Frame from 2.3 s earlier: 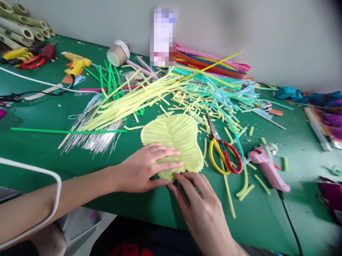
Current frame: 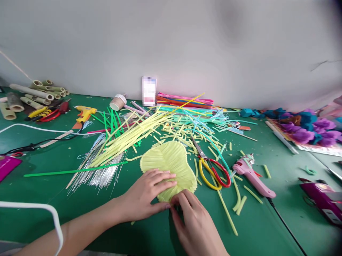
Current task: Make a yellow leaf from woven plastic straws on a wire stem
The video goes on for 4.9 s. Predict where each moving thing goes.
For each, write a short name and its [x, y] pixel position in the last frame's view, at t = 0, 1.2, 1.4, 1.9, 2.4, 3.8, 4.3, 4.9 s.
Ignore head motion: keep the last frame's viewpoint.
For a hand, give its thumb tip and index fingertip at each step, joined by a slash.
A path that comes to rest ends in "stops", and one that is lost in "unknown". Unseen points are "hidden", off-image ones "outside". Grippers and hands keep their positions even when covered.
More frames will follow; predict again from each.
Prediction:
yellow woven leaf on wire stem: [168, 169] [170, 171] [169, 168] [183, 197] [175, 173] [169, 195] stops
scissors with red and yellow handles: [207, 163] [207, 163] [207, 163] [207, 163] [208, 165] [201, 161] [198, 160] [197, 155]
left hand: [173, 208]/[179, 186] [158, 172]/[159, 152] [156, 168]/[156, 150] [193, 175]/[184, 156] [175, 149]/[176, 139] [173, 167]/[180, 160] [173, 165]/[181, 159] [175, 160]/[182, 155]
right hand: [177, 206]/[172, 210] [198, 183]/[198, 183] [192, 175]/[196, 173] [209, 165]/[201, 149] [215, 173]/[207, 158] [208, 166]/[200, 157] [203, 162]/[193, 154] [201, 156]/[197, 153]

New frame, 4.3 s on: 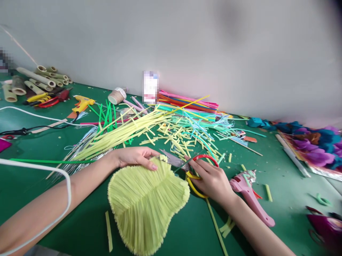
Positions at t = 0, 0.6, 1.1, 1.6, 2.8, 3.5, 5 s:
yellow woven leaf on wire stem: [146, 203] [149, 202] [152, 202] [153, 203] [147, 207] [147, 201] [146, 213]
scissors with red and yellow handles: [190, 168] [190, 162] [192, 161] [194, 163] [191, 167] [198, 154] [211, 156]
left hand: [158, 171]/[169, 165] [161, 166]/[171, 161] [164, 163]/[171, 162] [166, 164]/[171, 164] [163, 167]/[168, 170] [166, 167]/[161, 169] [169, 182]/[149, 170]
right hand: [194, 171]/[185, 161] [193, 164]/[189, 160] [197, 161]/[196, 163] [199, 163]/[198, 166] [193, 170]/[198, 170] [201, 159]/[205, 156] [171, 171]/[173, 173]

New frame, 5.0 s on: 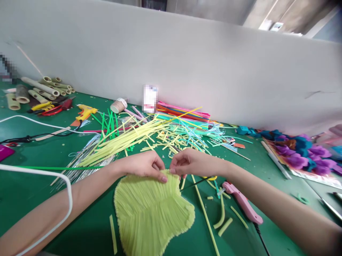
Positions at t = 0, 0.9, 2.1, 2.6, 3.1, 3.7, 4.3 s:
yellow woven leaf on wire stem: [151, 211] [149, 211] [150, 210] [149, 209] [149, 208] [150, 197] [156, 201]
scissors with red and yellow handles: [207, 177] [207, 177] [207, 177] [207, 177] [207, 177] [207, 177] [196, 162]
left hand: [170, 183]/[152, 173] [169, 181]/[151, 171] [169, 180]/[151, 171] [168, 180]/[153, 176] [167, 180]/[151, 171] [159, 169]/[163, 161] [175, 177]/[173, 172]
right hand: [172, 174]/[173, 176] [165, 171]/[169, 173] [170, 169]/[173, 173] [170, 171]/[175, 174] [170, 168]/[172, 172] [209, 183]/[213, 187] [204, 169]/[198, 159]

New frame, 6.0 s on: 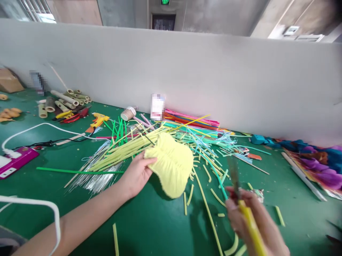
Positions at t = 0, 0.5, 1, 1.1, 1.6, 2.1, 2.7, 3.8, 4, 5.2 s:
yellow woven leaf on wire stem: [171, 164] [178, 172] [182, 177] [182, 178] [178, 188] [174, 218] [177, 221] [170, 214] [169, 213] [178, 216]
scissors with red and yellow handles: hidden [173, 204] [175, 209] [176, 209] [211, 200] [201, 178] [200, 175] [209, 171] [209, 180] [201, 179]
left hand: [160, 158]/[159, 146] [154, 161]/[168, 160] [152, 156]/[173, 163] [151, 155]/[173, 164] [167, 173]/[167, 160] [165, 182]/[173, 166] [165, 184]/[173, 167] [161, 182]/[169, 168] [163, 185]/[171, 170] [170, 189]/[176, 176]

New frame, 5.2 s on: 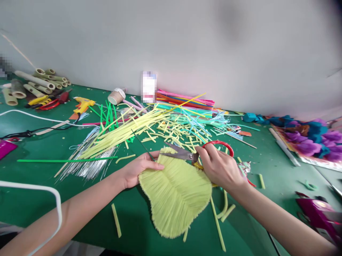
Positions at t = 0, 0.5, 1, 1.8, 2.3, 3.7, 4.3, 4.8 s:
yellow woven leaf on wire stem: [174, 191] [174, 186] [174, 185] [172, 190] [173, 199] [173, 200] [173, 199] [173, 197]
scissors with red and yellow handles: [196, 157] [192, 150] [185, 142] [186, 147] [185, 150] [194, 142] [194, 152] [193, 151]
left hand: [165, 168]/[172, 156] [165, 165]/[170, 153] [161, 158]/[167, 147] [162, 160]/[167, 150] [166, 167]/[171, 156] [164, 168]/[170, 152] [165, 168]/[170, 150] [163, 165]/[168, 147]
right hand: [204, 153]/[198, 149] [194, 144]/[194, 143] [188, 137]/[190, 139] [188, 144]/[191, 145] [185, 145]/[187, 145] [190, 149]/[194, 140] [200, 156]/[194, 150] [199, 152]/[196, 145]

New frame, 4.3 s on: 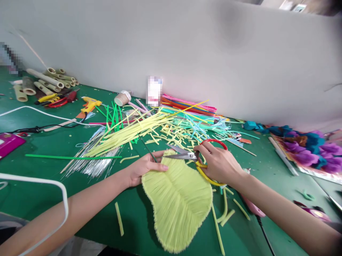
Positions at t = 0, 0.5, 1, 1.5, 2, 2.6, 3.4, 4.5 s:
yellow woven leaf on wire stem: [176, 200] [176, 198] [174, 193] [175, 197] [178, 201] [179, 206] [169, 199] [168, 202]
scissors with red and yellow handles: [197, 156] [196, 155] [195, 153] [190, 150] [191, 152] [193, 155] [196, 166] [196, 166]
left hand: [169, 169]/[173, 153] [168, 167]/[172, 150] [169, 161]/[170, 160] [167, 159]/[169, 157] [167, 161]/[171, 159] [168, 163]/[174, 159] [169, 167]/[171, 162] [170, 168]/[168, 167]
right hand: [203, 160]/[196, 154] [201, 157]/[198, 149] [197, 154]/[195, 144] [192, 152]/[190, 143] [186, 154]/[195, 149] [190, 157]/[199, 158] [175, 150]/[177, 158] [170, 167]/[172, 170]

